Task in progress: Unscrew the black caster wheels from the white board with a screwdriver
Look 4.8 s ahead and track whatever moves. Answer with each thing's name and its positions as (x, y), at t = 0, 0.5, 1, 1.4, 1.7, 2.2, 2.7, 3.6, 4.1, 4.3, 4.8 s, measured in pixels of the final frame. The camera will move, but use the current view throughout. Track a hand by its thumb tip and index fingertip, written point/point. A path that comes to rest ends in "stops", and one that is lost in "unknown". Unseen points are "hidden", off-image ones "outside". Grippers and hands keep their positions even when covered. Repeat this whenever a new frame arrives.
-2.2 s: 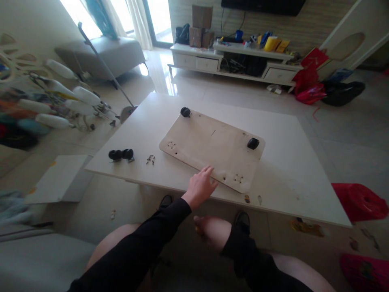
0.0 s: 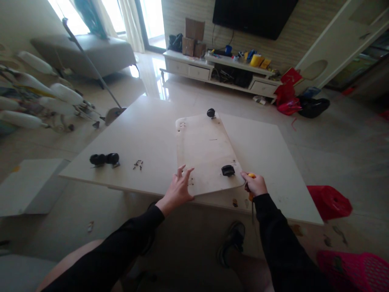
yellow and black screwdriver: (251, 191) (237, 196) (220, 202) (241, 178) (247, 162) (225, 161) (222, 161) (220, 161) (217, 160) (215, 159) (219, 159)
black caster wheel: (228, 170) (221, 177) (199, 175) (196, 175) (195, 175) (195, 175) (194, 174) (194, 174) (194, 175) stops
left hand: (191, 198)/(193, 169) (181, 191)/(190, 164) (177, 179)/(183, 161) (194, 181)/(201, 169) (197, 180)/(199, 171) (199, 180)/(201, 171) (199, 180)/(201, 172) (199, 180)/(201, 172) (201, 183)/(203, 173) (201, 184)/(203, 173) (201, 185)/(199, 175)

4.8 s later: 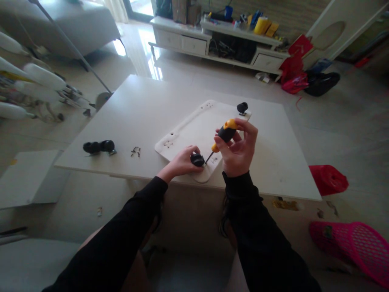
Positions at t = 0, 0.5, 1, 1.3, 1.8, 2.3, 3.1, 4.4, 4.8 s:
yellow and black screwdriver: (222, 139) (219, 136) (229, 143) (222, 135) (221, 134) (222, 134) (218, 133) (219, 132) (223, 132)
left hand: (203, 169)/(200, 158) (206, 163)/(204, 159) (207, 148)/(206, 160) (209, 148)/(205, 159) (211, 148)/(205, 161) stops

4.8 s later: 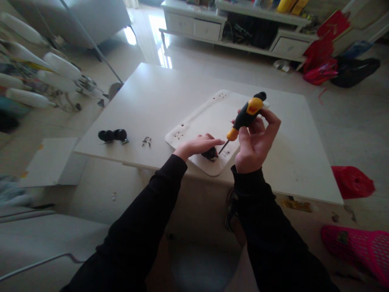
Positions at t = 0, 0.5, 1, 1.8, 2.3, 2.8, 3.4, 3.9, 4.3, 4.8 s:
right hand: (239, 130)/(257, 111) (236, 131)/(255, 112) (236, 132)/(252, 112) (235, 132)/(251, 108) (231, 131)/(251, 107) (231, 130)/(251, 109) (226, 131)/(251, 110) (228, 130)/(252, 111) (228, 131)/(252, 113) (234, 130)/(255, 113)

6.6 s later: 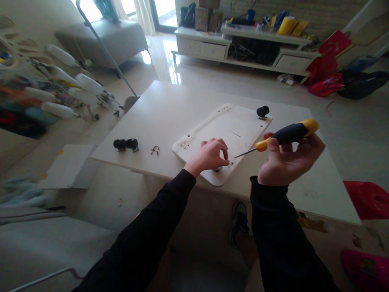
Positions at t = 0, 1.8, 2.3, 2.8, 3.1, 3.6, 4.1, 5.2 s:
yellow and black screwdriver: (280, 138) hidden (224, 225) (247, 170) (258, 154) (238, 153) (233, 150) (232, 151)
right hand: (268, 141)/(301, 133) outside/(203, 252) unknown

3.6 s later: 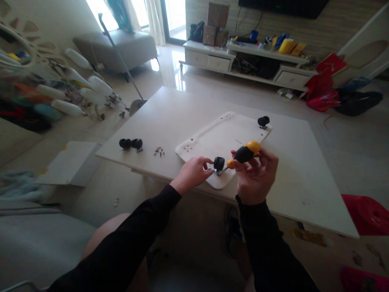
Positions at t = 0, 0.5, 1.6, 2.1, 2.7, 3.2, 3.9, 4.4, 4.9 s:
yellow and black screwdriver: (241, 157) (236, 154) (235, 154) (238, 153) (237, 152) (232, 155) (235, 155) (232, 154) (235, 155)
left hand: (210, 170)/(214, 164) (212, 169)/(214, 165) (215, 175)/(218, 177) stops
right hand: (229, 161)/(254, 146) (231, 160)/(246, 139) (233, 162)/(254, 140) (233, 159)/(256, 140) (229, 160)/(255, 139) (223, 164)/(243, 139) (228, 165)/(248, 146) (218, 160)/(239, 146) (218, 157)/(248, 150)

